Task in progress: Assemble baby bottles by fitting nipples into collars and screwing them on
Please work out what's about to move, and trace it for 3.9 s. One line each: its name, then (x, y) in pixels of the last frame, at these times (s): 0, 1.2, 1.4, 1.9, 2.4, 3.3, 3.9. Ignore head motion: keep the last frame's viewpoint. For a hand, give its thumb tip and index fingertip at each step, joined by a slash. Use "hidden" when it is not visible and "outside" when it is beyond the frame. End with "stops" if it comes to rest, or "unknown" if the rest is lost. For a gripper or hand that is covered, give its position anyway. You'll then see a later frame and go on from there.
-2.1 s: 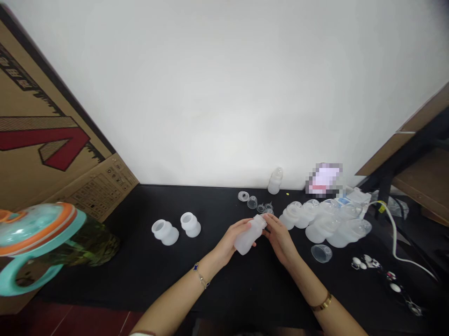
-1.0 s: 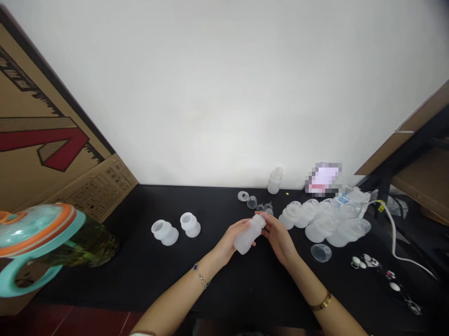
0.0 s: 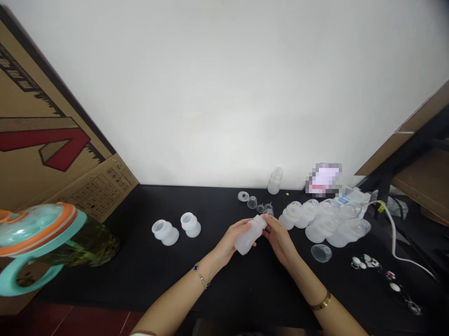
frosted baby bottle with collar and nipple: (250, 235) (251, 235) (252, 235) (252, 234) (251, 233) (242, 224) (239, 223)
left hand: (252, 223)/(256, 221) (256, 227)/(256, 220) (257, 229)/(256, 219) (258, 232)/(256, 220) (257, 232)/(256, 219) (238, 213)/(248, 215) (235, 212)/(246, 213)
right hand: (265, 215)/(261, 218) (265, 215)/(261, 220) (265, 214)/(262, 221) (264, 215)/(262, 222) (264, 215)/(262, 223) (268, 217)/(266, 208) (263, 224)/(259, 212)

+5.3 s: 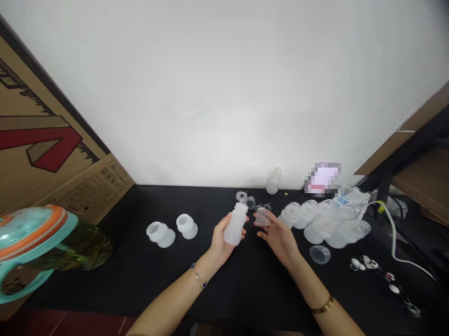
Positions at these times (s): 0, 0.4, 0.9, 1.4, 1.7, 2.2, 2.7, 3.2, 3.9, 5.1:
frosted baby bottle with collar and nipple: (236, 224) (236, 225) (240, 230) (247, 237) stops
clear plastic bottle cap: (263, 217) (263, 217) (264, 213) (274, 214) (278, 214) (270, 216) (266, 217) stops
left hand: (232, 213)/(242, 213) (232, 213)/(244, 214) (237, 217)/(249, 219) (244, 225)/(254, 224) (248, 227)/(255, 227) (249, 228)/(256, 228) (248, 226)/(255, 227) stops
right hand: (268, 214)/(262, 209) (270, 214)/(264, 209) (272, 212)/(271, 202) (281, 218)/(284, 204) (285, 218)/(288, 205) (276, 218)/(277, 206) (271, 220)/(273, 208) stops

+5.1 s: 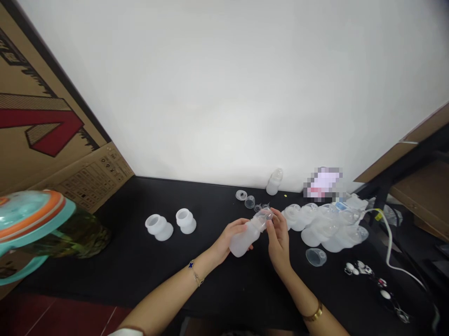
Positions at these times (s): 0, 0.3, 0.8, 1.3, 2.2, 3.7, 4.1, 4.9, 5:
clear plastic bottle cap: (265, 217) (264, 217) (264, 217) (264, 217) (263, 217) (262, 216) (257, 211) stops
left hand: (249, 225)/(253, 225) (248, 224)/(253, 225) (248, 225)/(252, 224) (247, 224)/(253, 224) (247, 224)/(253, 225) (245, 223)/(252, 220) (249, 229)/(250, 209) (253, 235)/(252, 210) (253, 235)/(253, 211)
right hand: (270, 221)/(271, 210) (269, 222)/(270, 210) (268, 222)/(270, 210) (269, 222)/(270, 210) (268, 223)/(270, 211) (268, 223)/(268, 209) (243, 243)/(266, 206) stops

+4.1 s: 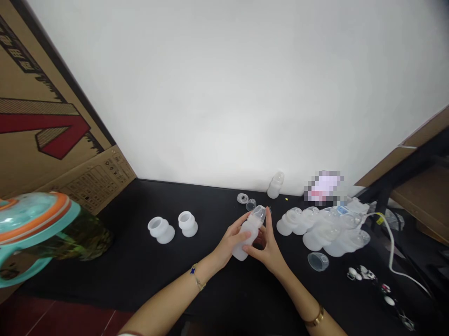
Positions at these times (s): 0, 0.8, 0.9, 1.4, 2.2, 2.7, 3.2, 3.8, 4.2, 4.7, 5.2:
left hand: (251, 232)/(252, 213) (255, 238)/(253, 214) (255, 238)/(254, 214) (254, 238)/(254, 215) (253, 234)/(247, 208) (252, 233)/(245, 208) (251, 234)/(244, 209) (256, 241)/(244, 212) (255, 239)/(243, 213) stops
right hand: (245, 246)/(268, 209) (247, 245)/(267, 208) (247, 246)/(268, 208) (247, 245)/(267, 208) (244, 253)/(263, 211) (239, 270)/(263, 212) (239, 267)/(261, 214) (239, 267)/(259, 215) stops

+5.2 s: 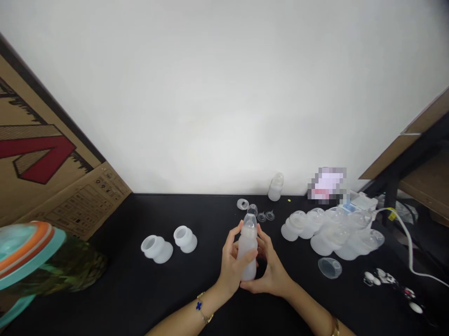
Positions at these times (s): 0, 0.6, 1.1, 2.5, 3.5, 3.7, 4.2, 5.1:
frosted baby bottle with collar and nipple: (248, 250) (248, 248) (248, 251) (249, 252) (248, 249) (246, 249) (250, 251) (332, 196)
left hand: (256, 250)/(243, 224) (254, 247)/(238, 218) (253, 248)/(242, 222) (254, 247)/(243, 227) (242, 234)/(242, 226) (237, 234)/(241, 225) (242, 239)/(243, 224) (265, 274)/(253, 237)
right hand: (243, 287)/(258, 223) (242, 285)/(258, 222) (241, 293)/(260, 222) (243, 289)/(256, 226) (242, 280)/(254, 224) (242, 280)/(253, 227) (261, 249)/(264, 221) (325, 202)/(337, 187)

